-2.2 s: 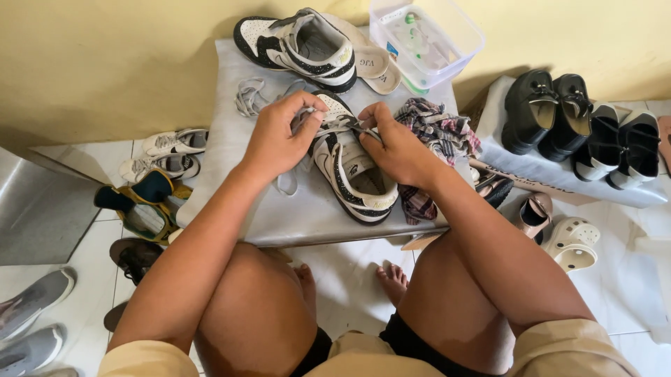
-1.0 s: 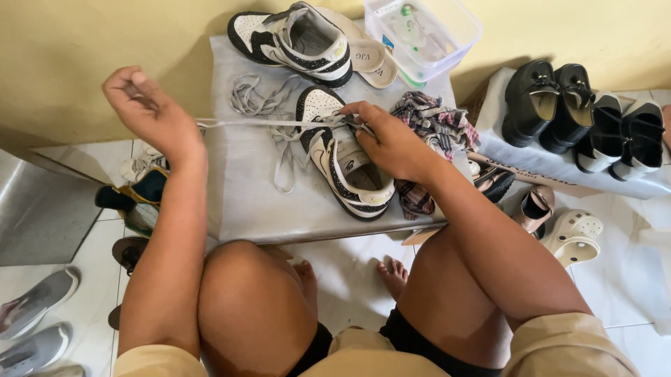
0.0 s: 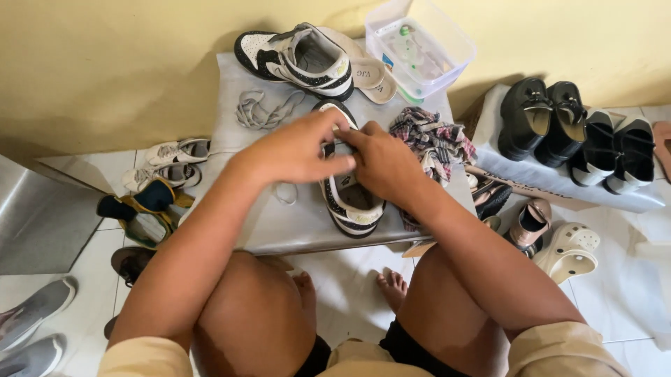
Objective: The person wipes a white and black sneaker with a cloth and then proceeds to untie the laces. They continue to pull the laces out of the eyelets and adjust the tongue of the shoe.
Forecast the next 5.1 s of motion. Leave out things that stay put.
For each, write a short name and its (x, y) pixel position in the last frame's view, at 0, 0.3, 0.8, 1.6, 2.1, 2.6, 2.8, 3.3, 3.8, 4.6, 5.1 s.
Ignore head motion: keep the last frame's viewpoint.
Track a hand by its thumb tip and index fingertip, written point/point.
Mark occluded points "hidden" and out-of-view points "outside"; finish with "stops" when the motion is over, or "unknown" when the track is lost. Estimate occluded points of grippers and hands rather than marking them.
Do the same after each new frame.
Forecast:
white and black sneaker: (349, 178) (350, 179) (344, 162) (336, 172) (334, 169) (334, 170) (334, 169) (332, 171) (334, 169) stops
grey shoelace: (285, 193) (341, 133) (351, 128) (333, 134) (338, 130) (338, 133) (331, 130) (328, 129) (341, 132) (327, 132) (338, 128)
left hand: (343, 157)/(337, 125) (342, 174)/(336, 129) (323, 158)/(318, 145) (321, 153)/(321, 136) (314, 149)/(316, 135) (313, 150)/(313, 138) (313, 151)/(313, 140) (311, 151)/(311, 140) (313, 151)/(311, 138) stops
right hand: (360, 156)/(339, 139) (354, 170)/(341, 146) (372, 112)/(376, 122) (347, 143)/(346, 144) (371, 126)/(361, 133) (392, 97)/(394, 85) (336, 138)/(342, 135) (344, 128)/(345, 139) (456, 77)/(444, 102) (336, 139)/(337, 142) (386, 112)/(387, 126)

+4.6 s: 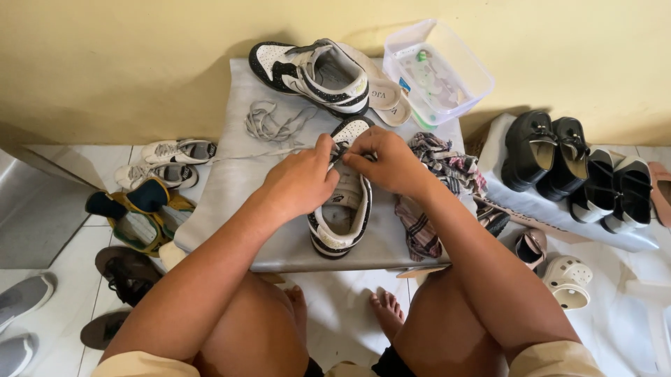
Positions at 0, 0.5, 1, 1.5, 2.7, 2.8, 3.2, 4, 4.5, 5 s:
grey shoelace: (343, 152) (356, 150) (350, 149) (344, 152) (351, 152) (351, 151) (352, 154) (365, 155) (362, 160) (355, 156)
left hand: (326, 168)/(326, 151) (329, 166)/(326, 151) (331, 167)/(325, 150) (329, 167)/(325, 147) (326, 167)/(331, 158) (326, 167)/(330, 158) (326, 165)/(331, 156) (326, 166)/(333, 153) (343, 177)/(355, 148) (343, 171)/(343, 158)
right hand: (349, 158)/(349, 161) (401, 137)/(402, 150) (362, 147)/(371, 134) (350, 163)/(354, 161) (360, 163)/(360, 163) (361, 162)/(360, 162) (367, 158)/(362, 159) (389, 142)/(388, 144) (356, 177)/(373, 156) (377, 179)/(368, 158)

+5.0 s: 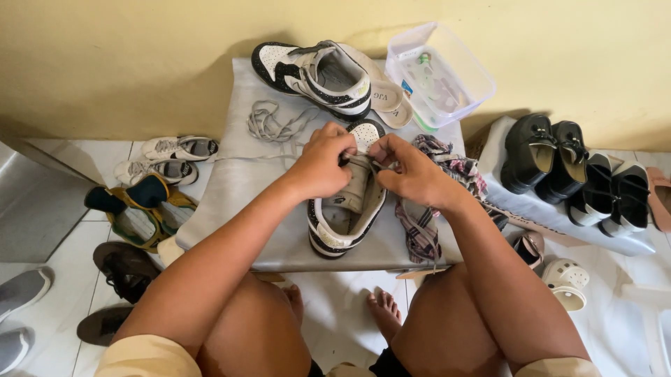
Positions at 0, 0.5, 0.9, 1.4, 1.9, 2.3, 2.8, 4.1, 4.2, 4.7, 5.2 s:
white and black sneaker: (349, 190) (350, 190) (348, 189) (344, 193) (347, 190) (356, 192) (364, 191) (364, 194) stops
grey shoelace: (360, 157) (363, 159) (367, 160) (334, 145) (339, 153) (333, 151) (336, 156) (318, 152) (317, 152) (360, 160) (357, 162)
left hand: (347, 172)/(347, 158) (356, 168)/(358, 157) (367, 157)/(367, 162) (337, 130)/(320, 116) (332, 141)/(324, 145) (291, 109)/(307, 119) (326, 128)/(329, 116) (187, 92)/(188, 93) (204, 88)/(206, 87) (353, 161)/(349, 159) (339, 138)/(344, 154)
right hand: (381, 180)/(372, 159) (384, 180)/(368, 155) (386, 180)/(368, 154) (373, 178)/(356, 156) (376, 195)/(369, 162) (387, 187)/(376, 163) (393, 184)/(377, 147) (393, 179)/(379, 153) (392, 179)/(378, 153) (389, 179)/(378, 152) (385, 182)/(376, 153)

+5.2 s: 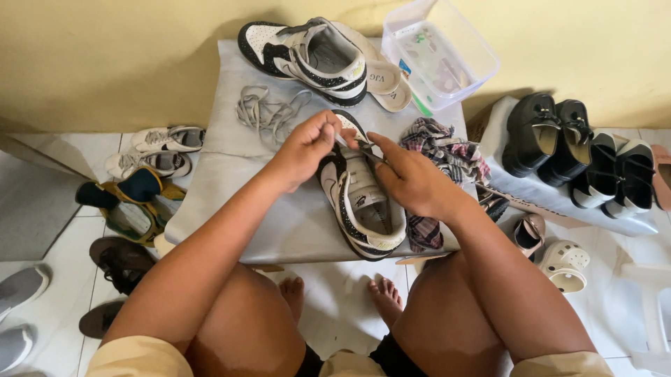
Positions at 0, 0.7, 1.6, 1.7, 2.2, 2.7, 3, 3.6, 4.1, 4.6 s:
white and black sneaker: (359, 185) (358, 186) (356, 186) (357, 187) (355, 188) (354, 187) (355, 186) (355, 189) (357, 192) (345, 190)
grey shoelace: (351, 148) (352, 150) (340, 152) (346, 152) (344, 154) (337, 153) (330, 153) (348, 154) (349, 159) (346, 145)
left hand: (331, 122)/(338, 139) (333, 123)/(342, 135) (316, 106)/(326, 120) (324, 113)/(334, 126) (328, 115)/(338, 129) (316, 107)/(330, 118) (284, 91)/(298, 97) (359, 178)/(344, 166) (349, 191)/(330, 174) (332, 184)/(320, 167)
right hand: (381, 169)/(371, 137) (383, 171)/(373, 144) (383, 170)/(369, 148) (385, 169)/(368, 149) (382, 171)/(367, 153) (381, 173)/(365, 155) (383, 170)/(365, 154) (364, 150)/(347, 143) (355, 175)/(350, 162) (348, 142)/(361, 135)

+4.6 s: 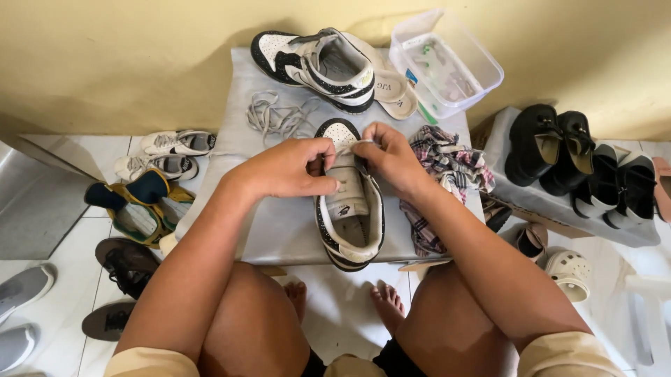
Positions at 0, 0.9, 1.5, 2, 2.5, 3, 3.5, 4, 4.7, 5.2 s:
grey shoelace: (350, 151) (367, 142) (347, 154) (366, 137) (358, 149) (347, 154) (367, 154) (326, 153) (344, 153) (345, 155)
left hand: (337, 188)/(325, 172) (334, 184)/(324, 168) (336, 186)/(326, 168) (336, 184)/(325, 168) (340, 188)/(332, 166) (338, 191)/(329, 167) (341, 189)/(333, 161) (316, 156)/(318, 146) (343, 191)/(325, 154) (336, 188)/(330, 145)
right hand: (353, 149)/(365, 142) (407, 121)/(406, 131) (339, 163)/(343, 155) (429, 109)/(425, 102) (364, 143)/(366, 140) (354, 159)/(351, 157) (452, 126)/(437, 137) (338, 171)/(340, 165) (361, 151)/(360, 159) (356, 155)/(363, 157)

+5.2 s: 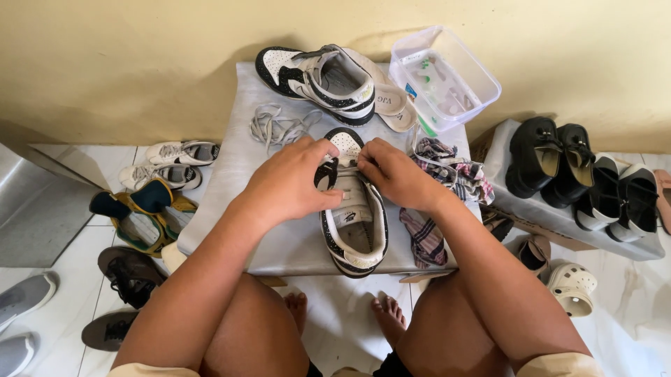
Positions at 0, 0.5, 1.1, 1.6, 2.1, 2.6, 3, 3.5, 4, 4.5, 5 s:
white and black sneaker: (351, 203) (351, 201) (352, 202) (354, 202) (349, 205) (346, 205) (341, 208) stops
grey shoelace: (348, 164) (352, 166) (353, 168) (356, 167) (356, 170) (359, 170) (364, 166) (354, 169) (362, 160) (350, 163) (371, 156)
left hand: (339, 197)/(334, 154) (339, 196)/(339, 164) (340, 197)/(339, 155) (340, 195)/(339, 157) (330, 185)/(339, 167) (329, 180)/(343, 165) (333, 184)/(345, 169) (335, 186)/(340, 180) (333, 183)/(338, 179) (330, 181)/(338, 160) (327, 181)/(340, 161)
right hand: (359, 164)/(366, 167) (365, 162)/(375, 167) (365, 164)/(374, 169) (366, 164)/(375, 167) (367, 165)/(378, 169) (373, 172)/(381, 173) (385, 152)/(379, 140) (349, 178)/(348, 173) (374, 147)/(371, 158) (344, 175)/(347, 166) (399, 138)/(399, 147)

